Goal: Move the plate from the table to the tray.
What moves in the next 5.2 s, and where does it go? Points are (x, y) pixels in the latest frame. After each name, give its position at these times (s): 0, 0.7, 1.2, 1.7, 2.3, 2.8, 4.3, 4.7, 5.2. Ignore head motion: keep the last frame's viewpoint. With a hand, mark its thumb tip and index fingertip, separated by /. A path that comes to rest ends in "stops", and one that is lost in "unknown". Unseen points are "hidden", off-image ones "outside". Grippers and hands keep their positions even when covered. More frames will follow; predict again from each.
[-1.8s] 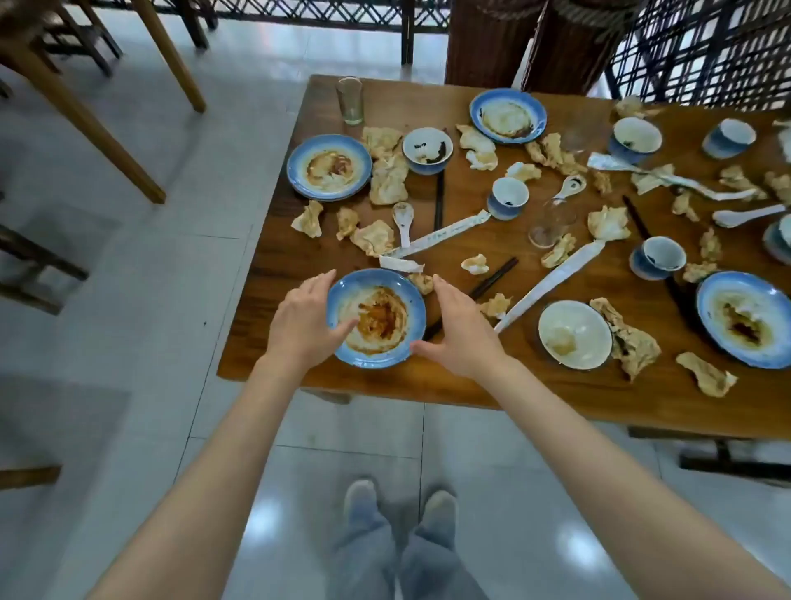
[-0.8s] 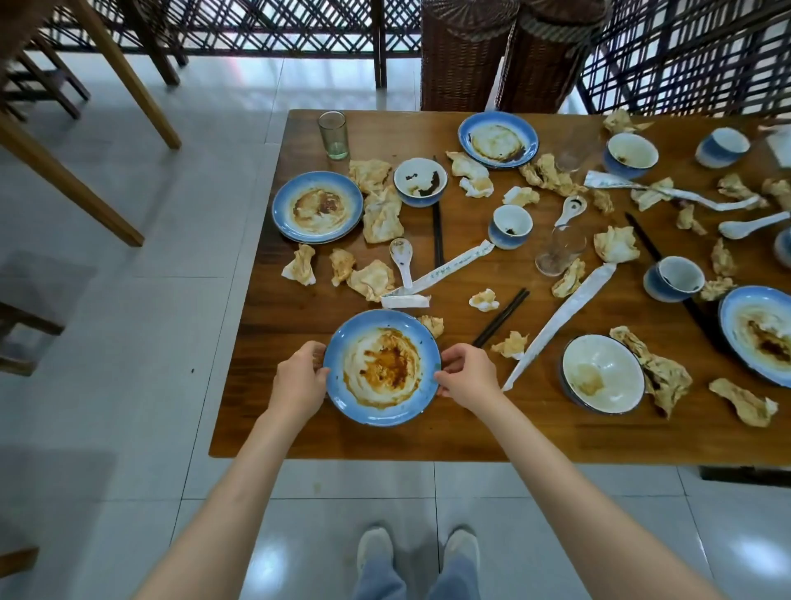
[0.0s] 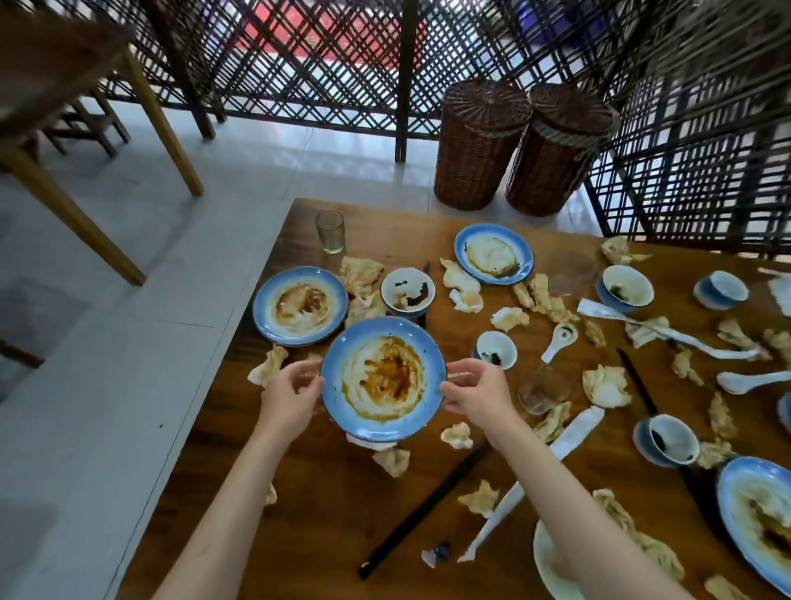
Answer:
blue-rimmed plate with orange sauce stain: (383, 379) (317, 322) (308, 310) (307, 309) (343, 255) (471, 237) (492, 251) (492, 244) (523, 258)
left hand: (320, 374)/(319, 357) (263, 320)/(262, 315) (259, 302)/(258, 300) (260, 302)/(259, 296) (291, 246)/(291, 239) (423, 233)/(422, 227) (453, 238)/(450, 231) (451, 231)/(451, 223) (478, 239)/(476, 227)
right hand: (437, 381)/(441, 368) (364, 325)/(369, 316) (349, 315)/(354, 306) (343, 315)/(351, 303) (386, 266)/(392, 256) (513, 246)/(518, 238) (532, 266)/(537, 257) (536, 256)/(540, 250) (570, 278)/(574, 271)

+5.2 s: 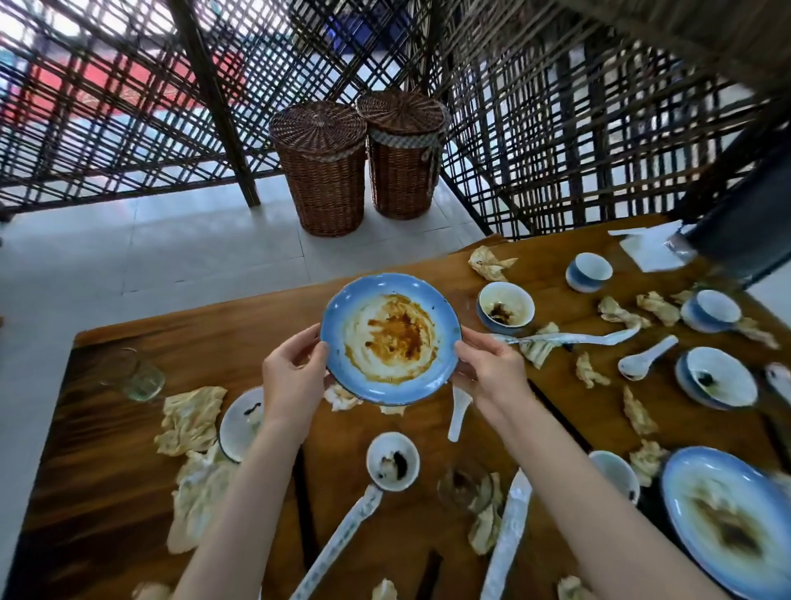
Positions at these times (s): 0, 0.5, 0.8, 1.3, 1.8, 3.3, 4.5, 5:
blue-rimmed plate with orange sauce stain: (391, 338) (535, 395) (647, 421) (760, 509) (755, 524) (751, 525) outside outside
left hand: (326, 338)/(321, 320) (471, 396)/(460, 374) (579, 434)/(570, 412) (695, 527)/(667, 495) (700, 546)/(665, 512) (679, 528)/(662, 504) outside outside
right hand: (451, 344)/(453, 331) (599, 401)/(599, 385) (712, 416)/(706, 401) outside outside outside outside outside

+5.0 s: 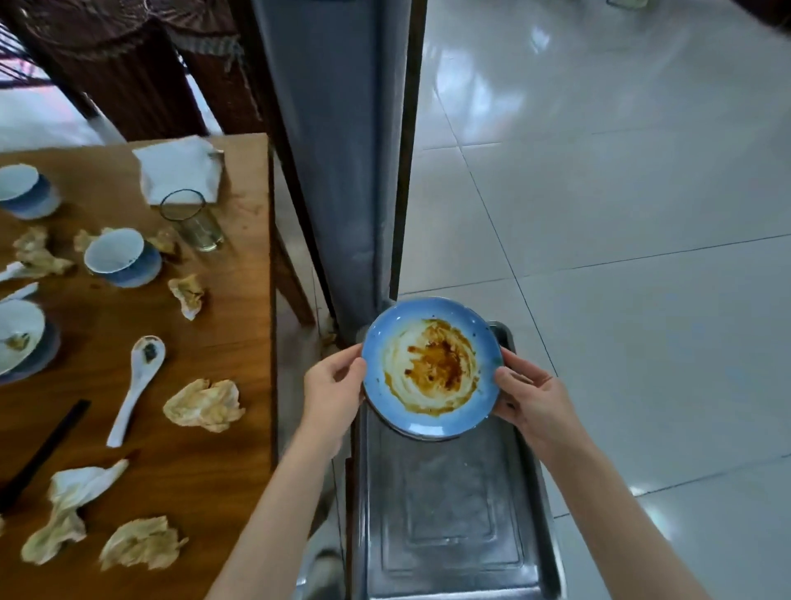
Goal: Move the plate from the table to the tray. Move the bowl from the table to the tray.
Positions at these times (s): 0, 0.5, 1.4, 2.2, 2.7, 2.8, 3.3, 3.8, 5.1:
blue-rimmed plate with orange sauce stain: (431, 366) (419, 371) (410, 370) (411, 373) (415, 369) (415, 369) (415, 369) (415, 369) hidden
left hand: (361, 354)/(364, 339) (371, 370)/(370, 360) (368, 368)/(371, 357) (373, 371)/(373, 363) (370, 363)/(359, 346) (370, 357)/(360, 338) (321, 430)/(265, 368) outside outside
right hand: (492, 369)/(488, 348) (460, 369)/(457, 354) (444, 370)/(441, 357) (445, 373)/(443, 360) (441, 353)/(452, 329) (439, 347)/(450, 321) (415, 388)/(420, 311) outside/(32, 527) outside

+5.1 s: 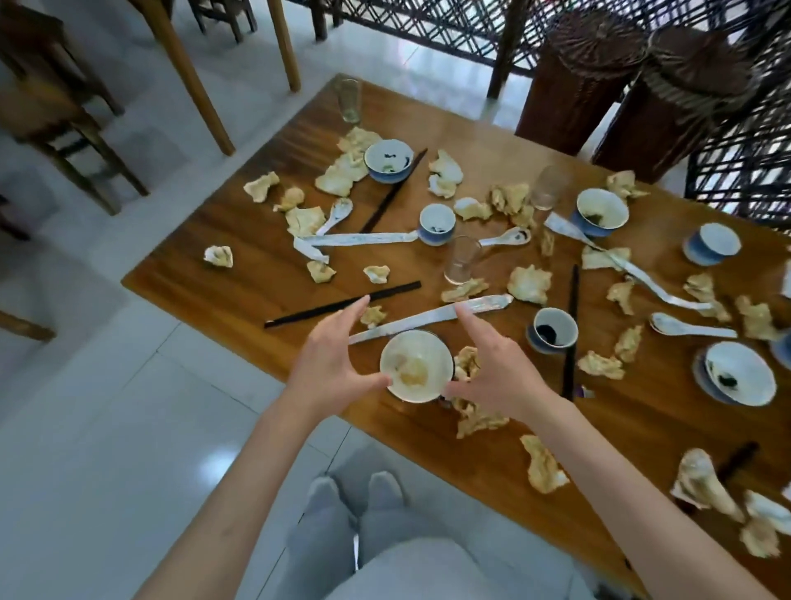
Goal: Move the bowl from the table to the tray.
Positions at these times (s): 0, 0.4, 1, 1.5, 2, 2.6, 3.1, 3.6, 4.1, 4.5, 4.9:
dark-rimmed bowl with yellowish residue: (417, 366) (417, 363) (416, 350) (410, 239) (388, 150) (394, 151) (393, 156) (394, 154) (443, 148) (540, 191) (619, 199)
left hand: (401, 377)/(371, 292) (402, 400)/(393, 319) (399, 383)/(399, 306) (390, 273)/(391, 204) (367, 171)/(381, 121) (369, 172)/(390, 127) (372, 178)/(389, 138) (372, 177)/(393, 134) (415, 173)/(442, 126) (506, 219)/(534, 169) (589, 229)/(606, 179)
right hand: (435, 387)/(454, 298) (424, 405)/(446, 324) (422, 387)/(443, 316) (417, 274)/(435, 211) (385, 175)/(414, 132) (387, 174)/(420, 139) (386, 178)/(413, 145) (386, 175)/(414, 145) (430, 173)/(465, 142) (524, 220)/(561, 184) (612, 230)/(640, 196)

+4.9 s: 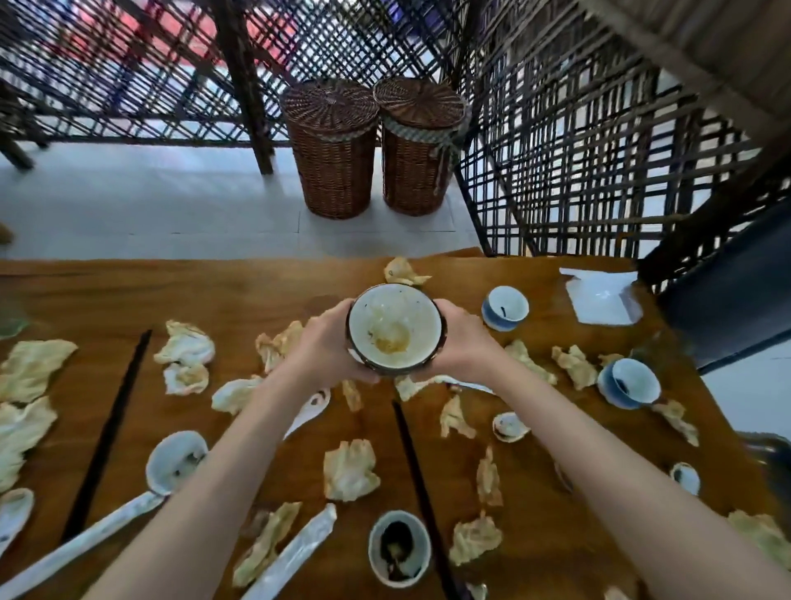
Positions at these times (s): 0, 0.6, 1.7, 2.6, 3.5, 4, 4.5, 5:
dark-rimmed bowl with yellowish residue: (394, 327) (395, 305) (391, 308) (398, 312) (484, 354) (576, 395) (618, 424) (604, 434)
blue and white bowl with brown scraps: (390, 328) (390, 328) (393, 353) (397, 356) hidden hidden hidden hidden
left hand: (381, 378)/(371, 303) (391, 348)/(372, 288) (383, 354)/(369, 295) (391, 354)/(376, 294) (455, 416)/(450, 327) (540, 460)/(541, 367) (599, 487)/(579, 400) (591, 498)/(565, 403)
right hand: (403, 377)/(413, 314) (409, 346)/(412, 289) (407, 351)/(405, 290) (404, 356)/(410, 307) (483, 420)/(497, 358) (579, 471)/(584, 393) (636, 496)/(622, 417) (633, 503)/(615, 428)

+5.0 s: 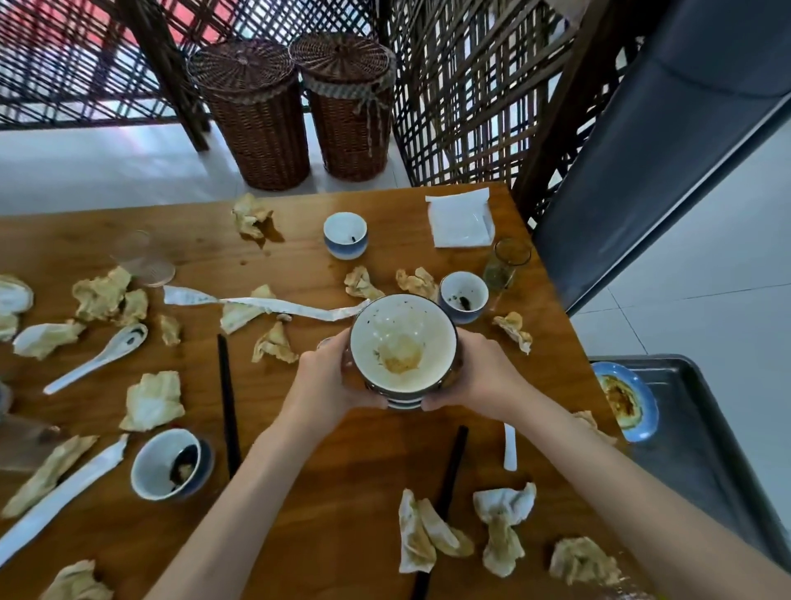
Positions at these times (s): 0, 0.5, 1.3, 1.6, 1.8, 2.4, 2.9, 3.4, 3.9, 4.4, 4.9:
dark-rimmed bowl with yellowish residue: (403, 344) (404, 342) (404, 344) (409, 342) (430, 326) (653, 334) (772, 387) (757, 453) (707, 452) (644, 450) (636, 446)
blue and white bowl with green scraps: (404, 402) (403, 401) (400, 404) (402, 401) (419, 389) (623, 404) (743, 449) (726, 506) (683, 498) (631, 489) (624, 486)
left hand: (389, 408)/(370, 317) (389, 403)/(375, 316) (393, 418)/(381, 338) (393, 416)/(388, 336) (411, 402)/(406, 317) (655, 422)/(613, 320) (766, 466)/(717, 374) (753, 516)/(717, 425) (701, 511)/(674, 432) (638, 503)/(618, 440) (627, 500)/(605, 438)
right hand: (416, 406)/(419, 337) (417, 406)/(420, 333) (414, 418)/(418, 338) (418, 411)/(421, 337) (435, 401)/(440, 328) (658, 424)/(672, 362) outside (770, 529)/(753, 469) (713, 517)/(704, 466) (657, 506)/(649, 464) (651, 504)/(638, 457)

